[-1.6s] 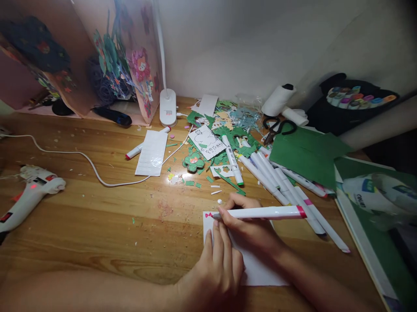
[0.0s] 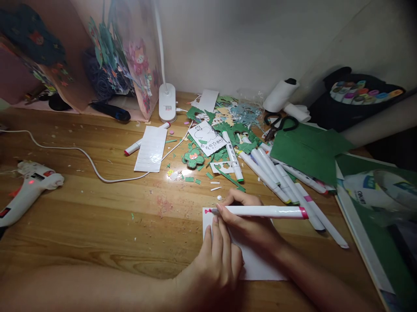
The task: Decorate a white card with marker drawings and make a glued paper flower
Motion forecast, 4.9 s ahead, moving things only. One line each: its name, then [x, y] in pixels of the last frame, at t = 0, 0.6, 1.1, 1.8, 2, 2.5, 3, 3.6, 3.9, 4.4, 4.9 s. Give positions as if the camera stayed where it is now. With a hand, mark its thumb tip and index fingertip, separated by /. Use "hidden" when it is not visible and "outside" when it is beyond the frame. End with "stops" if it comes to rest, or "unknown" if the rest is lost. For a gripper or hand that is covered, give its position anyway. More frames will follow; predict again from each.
left hand: [238, 258]/[227, 237] [234, 262]/[231, 239] [235, 264]/[232, 246] [235, 263]/[231, 244] [236, 265]/[231, 245] stops

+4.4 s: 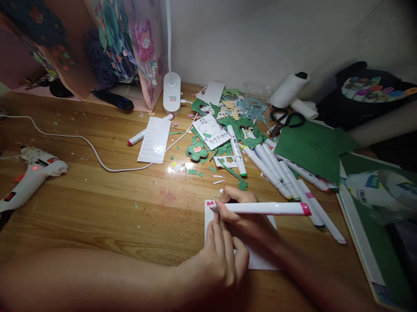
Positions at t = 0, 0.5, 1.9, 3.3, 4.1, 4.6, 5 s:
white marker with pink ends: [261, 209] [262, 210] [262, 204] [290, 199] [305, 270] [325, 208] [287, 162]
left hand: [236, 257]/[232, 234] [236, 256]/[233, 234] [237, 252]/[231, 234] [247, 252]/[230, 239] [257, 288]/[245, 278] [250, 272]/[250, 238] unknown
right hand: [216, 204]/[225, 211] [218, 200]/[225, 210] [217, 198]/[227, 209] [247, 186]/[254, 202] [252, 274]/[238, 252] [286, 198]/[277, 192] [301, 166]/[295, 161]

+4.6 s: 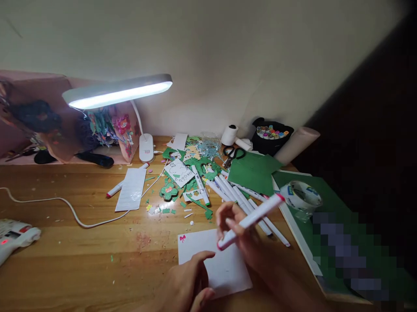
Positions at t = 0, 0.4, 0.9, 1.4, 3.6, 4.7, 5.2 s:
white marker with pink ends: [251, 222] [237, 190] [239, 193] [239, 193] [239, 193] hidden hidden
large green paper sheet with white sheet: [251, 172] [251, 172] [253, 166] [253, 160] [253, 158] [254, 170] [254, 170]
right hand: [226, 221]/[223, 217] [244, 192]/[242, 189] [256, 184]/[250, 171] [254, 171]/[252, 170] [243, 177]/[249, 177] [248, 197]/[250, 196] [251, 195]/[251, 195]

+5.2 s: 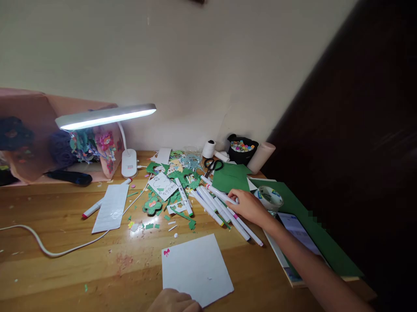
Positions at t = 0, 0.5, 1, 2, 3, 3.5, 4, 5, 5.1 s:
white marker with printed label: [223, 197] [223, 204] [202, 272] [229, 203] hidden hidden hidden hidden hidden
white marker with red ends: [98, 205] [98, 205] [98, 205] [98, 205] [98, 205] [98, 205] [98, 205] [82, 200] [117, 194]
large green paper sheet with white sheet: [231, 178] [231, 178] [231, 178] [231, 178] [236, 138] [196, 164] [200, 167] stops
right hand: [229, 202]/[229, 202] [229, 209]/[228, 208] [223, 253]/[217, 262] [235, 199]/[230, 198] [259, 137]/[252, 136] [210, 175]/[207, 181] [231, 209]/[231, 197] [203, 239]/[197, 238] [197, 244]/[191, 242]

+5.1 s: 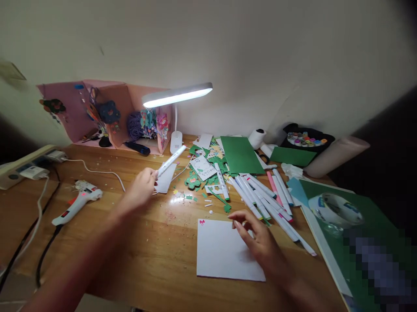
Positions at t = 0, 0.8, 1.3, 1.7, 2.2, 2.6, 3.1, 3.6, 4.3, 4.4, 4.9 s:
white marker with red ends: [168, 163] [206, 194] [237, 220] [237, 218] [239, 216] [239, 217] [238, 216] [238, 216] stops
left hand: [155, 173]/[156, 181] outside [225, 252]/[226, 237] [225, 251]/[220, 243] [224, 253]/[221, 243] [226, 253]/[221, 245] [226, 253]/[222, 245] [226, 254]/[222, 244] [228, 253]/[222, 246] stops

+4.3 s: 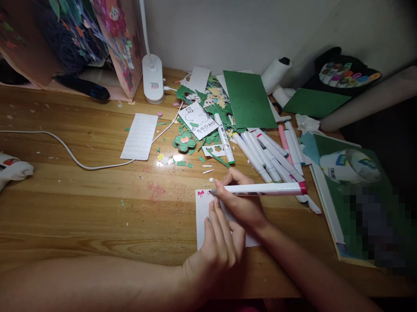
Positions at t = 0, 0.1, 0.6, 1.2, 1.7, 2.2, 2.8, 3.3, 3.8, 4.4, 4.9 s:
white marker with red ends: [259, 189] [258, 190] [260, 189] [260, 188] [263, 190] [263, 190] [261, 190] [259, 189] [256, 188] [253, 187] [250, 187]

